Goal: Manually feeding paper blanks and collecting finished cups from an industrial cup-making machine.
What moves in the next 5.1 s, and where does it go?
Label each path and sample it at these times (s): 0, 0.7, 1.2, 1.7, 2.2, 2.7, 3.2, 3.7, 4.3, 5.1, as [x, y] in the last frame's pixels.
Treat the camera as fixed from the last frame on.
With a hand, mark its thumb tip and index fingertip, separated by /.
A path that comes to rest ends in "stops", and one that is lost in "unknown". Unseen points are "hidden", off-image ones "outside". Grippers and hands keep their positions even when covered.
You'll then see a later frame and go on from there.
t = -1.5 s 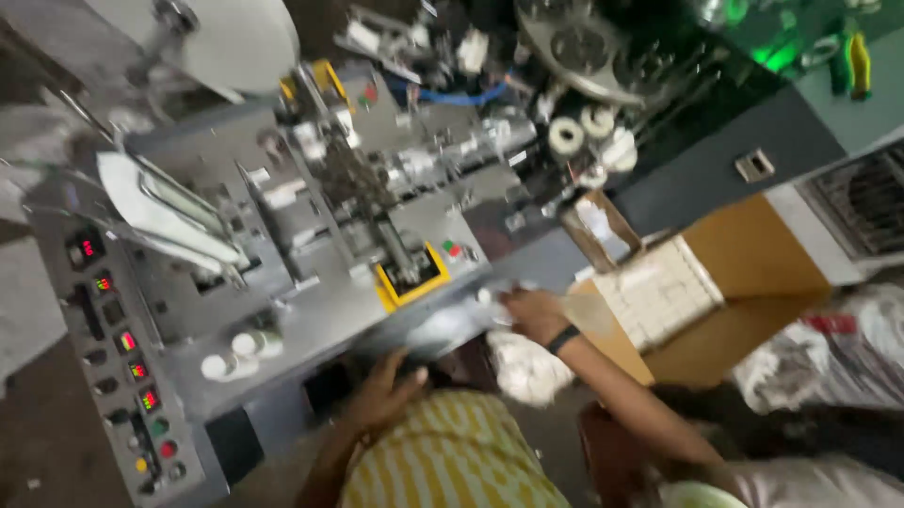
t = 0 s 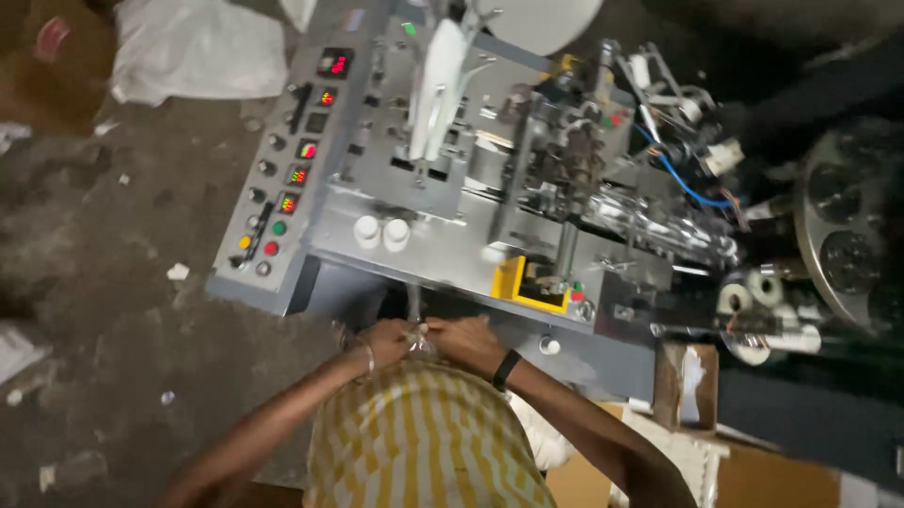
stack of white paper cups: [397, 234] [414, 266] [436, 320] [534, 357] hidden hidden hidden hidden hidden hidden
stack of white paper cups: hidden hidden hidden hidden [794, 349] outside [599, 359] [524, 374] [454, 317] [397, 252]
clear plastic sleeve: [415, 325] [414, 275] [450, 309] [541, 359] hidden hidden hidden hidden hidden hidden
left hand: [421, 333]/[421, 337] [399, 307]/[403, 284] [447, 288]/[451, 275] [531, 352]/[528, 349] [559, 407]/[552, 397] [576, 398]/[574, 380] [612, 341]/[612, 340] [537, 347]/[542, 349] [429, 306]/[437, 306] [359, 267]/[336, 232]
right hand: [437, 345]/[422, 331] [422, 308]/[419, 289] [490, 288]/[482, 265] [533, 387]/[546, 337] [786, 355]/[821, 356] outside [625, 391]/[645, 355] [564, 355]/[577, 341] [482, 334]/[477, 314] [373, 264]/[395, 239]

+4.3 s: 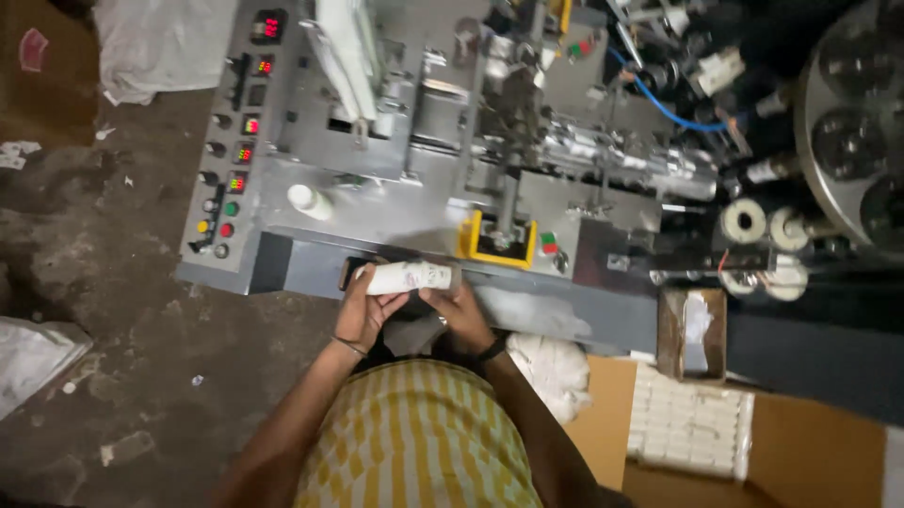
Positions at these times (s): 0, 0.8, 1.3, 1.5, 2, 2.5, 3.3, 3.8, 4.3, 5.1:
stack of white paper cups: [408, 278] [338, 216] [330, 211] stops
short stack of paper cups: hidden hidden hidden hidden hidden [766, 273] [766, 218] [376, 270] [335, 266] [423, 214]
clear plastic sleeve: hidden hidden hidden [320, 257] [408, 289] [472, 295] [440, 278] [324, 304] [296, 291] [321, 280]
left hand: [367, 268]/[380, 268] [298, 235]/[268, 201] [298, 228]/[268, 195] [311, 268]/[316, 258] [400, 293]/[407, 293] [471, 303]/[463, 313] [463, 278]/[451, 268] [327, 271]/[342, 275] [292, 254]/[312, 263] [307, 262]/[313, 244]
right hand: [424, 292]/[423, 272] [302, 230]/[323, 201] [304, 234]/[327, 202] [303, 269]/[323, 234] [415, 315]/[415, 295] [756, 277]/[808, 279] [733, 258]/[758, 225] [342, 284]/[348, 246] [291, 226]/[300, 203] [339, 280]/[341, 252]

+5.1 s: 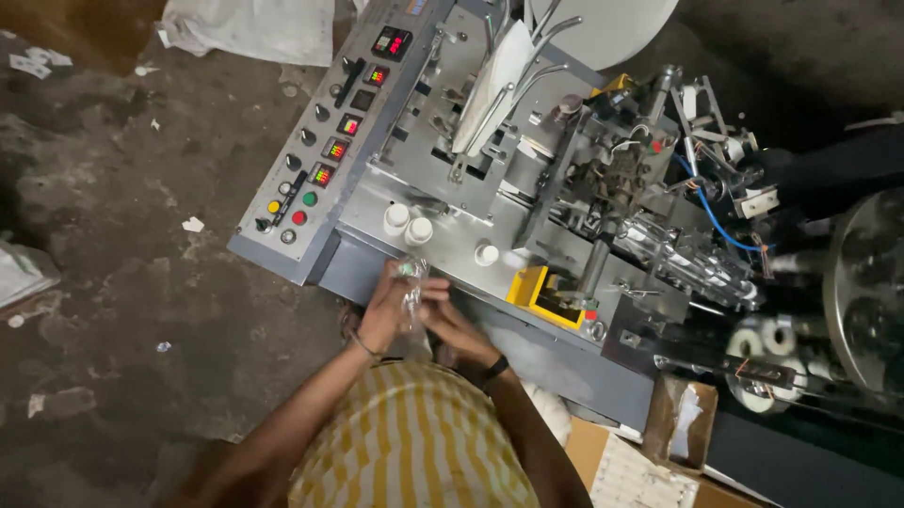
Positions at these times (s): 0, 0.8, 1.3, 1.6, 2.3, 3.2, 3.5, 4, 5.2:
stack of white paper cups: [418, 231] [418, 231] [418, 231] [418, 231] [422, 261] [533, 378] outside hidden hidden
stack of white paper cups: hidden hidden hidden hidden hidden hidden hidden [775, 385] [498, 261]
clear plastic sleeve: [412, 303] [356, 274] [414, 304] [412, 326] [420, 268] [549, 372] outside hidden hidden
left hand: [410, 286]/[416, 269] [294, 266]/[302, 271] [406, 298]/[404, 295] [416, 344]/[418, 342] [405, 293]/[410, 278] [531, 348]/[532, 331] [585, 431]/[594, 412] [537, 412]/[548, 393] [427, 330]/[419, 314]
right hand: [429, 308]/[430, 281] [484, 308]/[483, 302] [430, 327]/[418, 326] [428, 357]/[418, 350] [425, 300]/[425, 286] [564, 377]/[592, 345] [651, 462]/[662, 443] [781, 398]/[804, 389] [489, 277]/[510, 253]

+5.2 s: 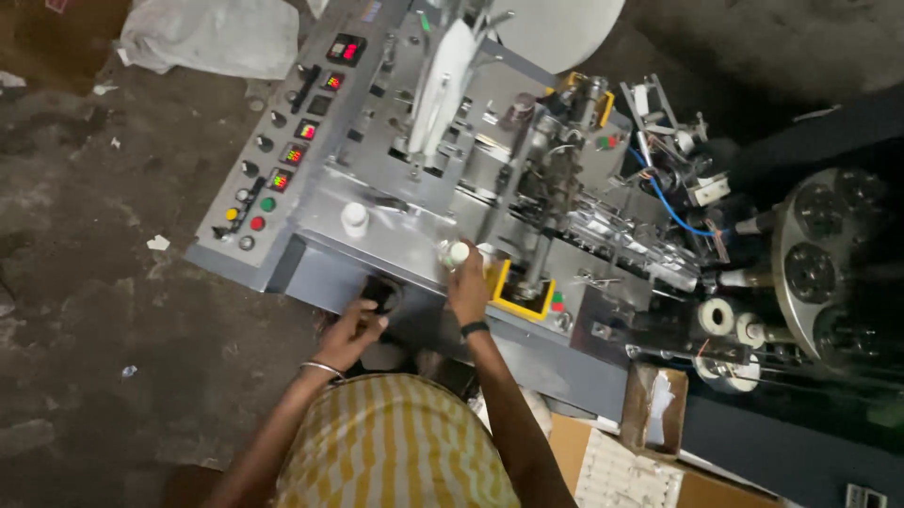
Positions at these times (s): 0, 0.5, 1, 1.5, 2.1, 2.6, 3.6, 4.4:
stack of white paper cups: [455, 254] [381, 241] [371, 229] stops
short stack of paper cups: hidden hidden hidden hidden [750, 357] [642, 318] [369, 219] hidden
clear plastic sleeve: hidden hidden [380, 318] [444, 329] [455, 349] [434, 341] [363, 324] [467, 335]
left hand: [383, 325]/[376, 310] [329, 296]/[325, 282] [380, 294]/[366, 301] [428, 284]/[423, 292] [437, 312]/[435, 321] [422, 312]/[415, 318] [332, 291]/[322, 307] [445, 305]/[433, 321]
right hand: [443, 268]/[462, 243] [362, 253]/[395, 227] [383, 336]/[394, 312] [709, 385]/[720, 390] [737, 362]/[758, 346] unknown

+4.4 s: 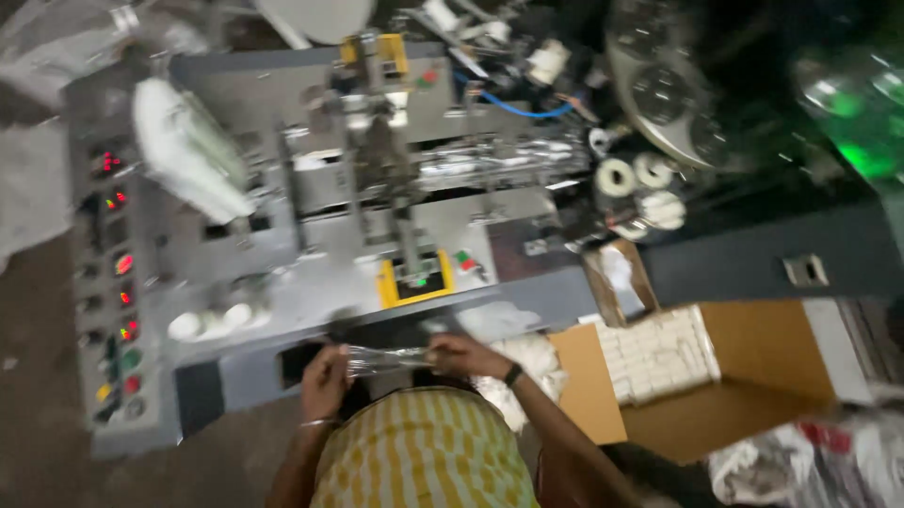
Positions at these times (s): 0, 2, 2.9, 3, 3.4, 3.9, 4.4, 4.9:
clear plastic sleeve: [387, 360] [394, 370] [259, 441] [258, 422] [309, 390] [331, 370] [368, 354] [387, 377]
left hand: [346, 350]/[346, 369] [374, 357]/[378, 357] [244, 445]/[253, 443] [250, 432]/[257, 432] [313, 391]/[307, 395] [329, 373]/[334, 370] [367, 376]/[371, 379] [387, 380]/[389, 382]

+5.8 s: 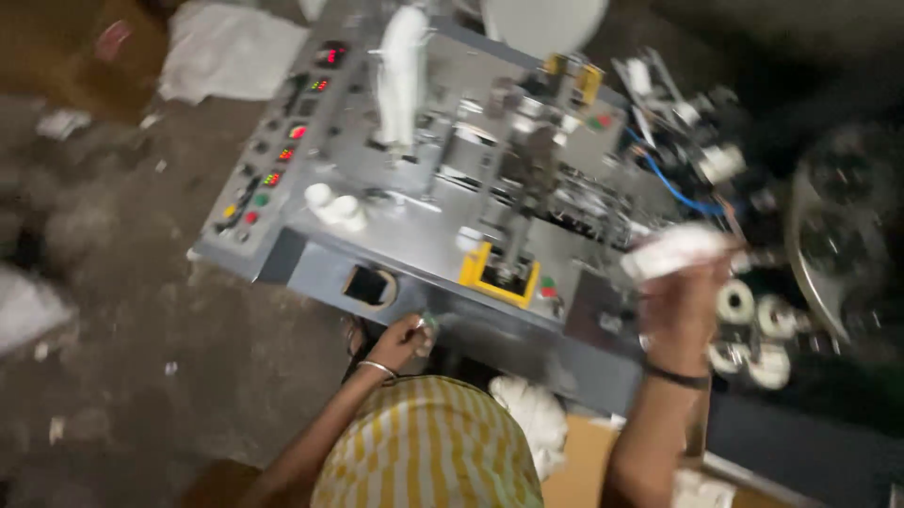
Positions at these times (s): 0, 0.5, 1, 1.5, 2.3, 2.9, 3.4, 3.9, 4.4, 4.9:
stack of white paper cups: [347, 213] [347, 213] [347, 213] [347, 213] [347, 213] [361, 264] [381, 292] [615, 450] hidden hidden
short stack of paper cups: [675, 251] [328, 200] [312, 187] hidden hidden hidden hidden hidden hidden hidden
clear plastic sleeve: [425, 329] [326, 296] [309, 282] [300, 237] [287, 253] [353, 268] [386, 281] [618, 451] hidden hidden
left hand: [424, 333]/[424, 335] [321, 305]/[321, 304] [306, 277]/[309, 278] [288, 240]/[287, 240] [305, 253]/[311, 234] [341, 286]/[344, 267] [399, 258]/[405, 243] [468, 354]/[474, 346] [472, 367]/[473, 355] [436, 390]/[442, 372]
right hand: [728, 266]/[693, 245] [322, 215]/[322, 183] [305, 208]/[322, 173] [316, 250]/[315, 255] [342, 228]/[336, 216] [333, 285]/[332, 279] [422, 252]/[424, 241] [547, 411]/[561, 387] [511, 404]/[507, 406] [481, 430]/[483, 433]

